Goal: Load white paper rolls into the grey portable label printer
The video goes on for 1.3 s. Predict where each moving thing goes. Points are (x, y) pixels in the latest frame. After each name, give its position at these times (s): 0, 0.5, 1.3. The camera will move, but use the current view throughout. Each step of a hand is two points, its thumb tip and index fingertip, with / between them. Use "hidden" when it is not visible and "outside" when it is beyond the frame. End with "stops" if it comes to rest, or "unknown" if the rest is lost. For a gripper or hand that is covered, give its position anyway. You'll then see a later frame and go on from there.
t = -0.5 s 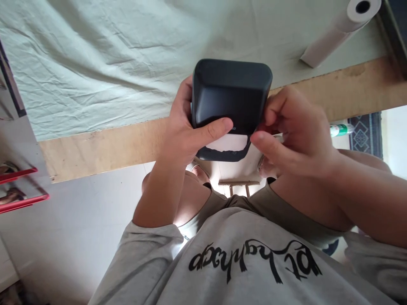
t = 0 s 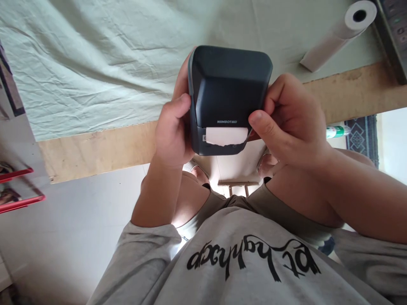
left hand: (186, 91)/(205, 60) (191, 94)/(207, 63) (200, 85)/(222, 69)
right hand: (255, 119)/(269, 118) (245, 135)/(269, 114) (250, 92)/(240, 70)

